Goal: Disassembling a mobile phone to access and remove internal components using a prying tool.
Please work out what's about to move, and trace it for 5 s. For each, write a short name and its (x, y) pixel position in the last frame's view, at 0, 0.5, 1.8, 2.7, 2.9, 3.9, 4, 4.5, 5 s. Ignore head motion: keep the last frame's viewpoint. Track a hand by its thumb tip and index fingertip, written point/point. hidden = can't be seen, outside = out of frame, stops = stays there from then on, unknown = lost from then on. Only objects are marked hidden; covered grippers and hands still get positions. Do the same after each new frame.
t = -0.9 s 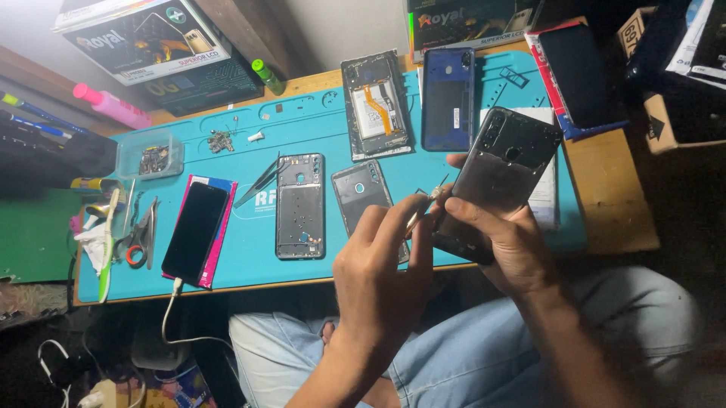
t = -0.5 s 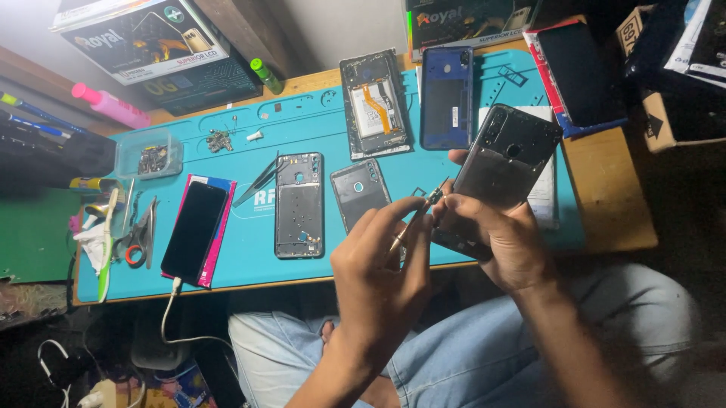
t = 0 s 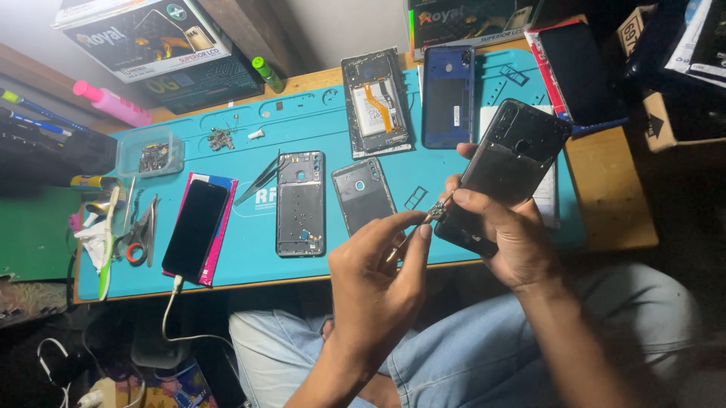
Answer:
black phone with back cover removed: (503, 176) (503, 176) (519, 163) (529, 163) (527, 164) (533, 164) (534, 163) (540, 159) (471, 180)
metal prying tool: (419, 227) (419, 228) (456, 259) (462, 258) (463, 257) (477, 251) (477, 252) (460, 251) (375, 224)
left hand: (425, 230)/(427, 220) (425, 230)/(427, 220) (461, 265)/(463, 269) (467, 264)/(450, 283) (464, 263)/(457, 269) (467, 264)/(474, 258) (480, 264)/(474, 238) (468, 254)/(437, 278) (379, 227)/(384, 242)
right hand: (459, 196)/(464, 150) (459, 196)/(463, 150) (536, 162)/(477, 130) (546, 160)/(486, 127) (546, 163)/(485, 129) (546, 164)/(490, 130) (547, 161)/(490, 130) (500, 166)/(500, 121) (489, 185)/(477, 143)

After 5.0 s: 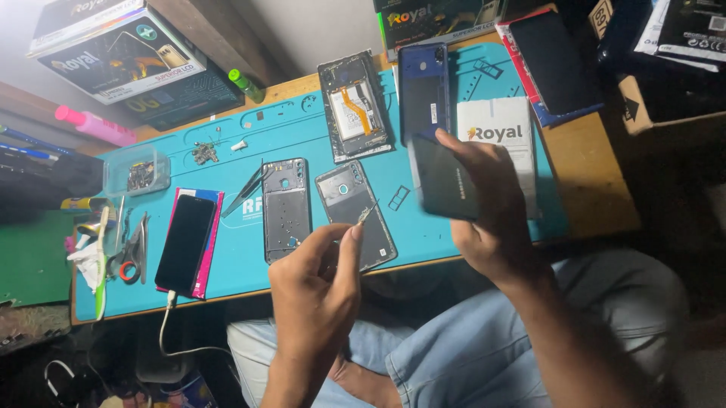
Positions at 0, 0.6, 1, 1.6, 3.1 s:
black phone with back cover removed: (445, 178) (468, 177) (469, 176) (475, 168) (481, 165)
metal prying tool: (353, 228) (389, 216) (397, 214) (391, 223) (398, 244)
left hand: (356, 232)/(363, 245) (398, 217)/(398, 220) (400, 212)/(400, 213) (396, 221)/(395, 221) (405, 244)/(406, 240)
right hand: (464, 181)/(446, 141) (419, 203)/(420, 159) (420, 198)/(422, 156) (429, 190)/(433, 146) (447, 178)/(433, 139)

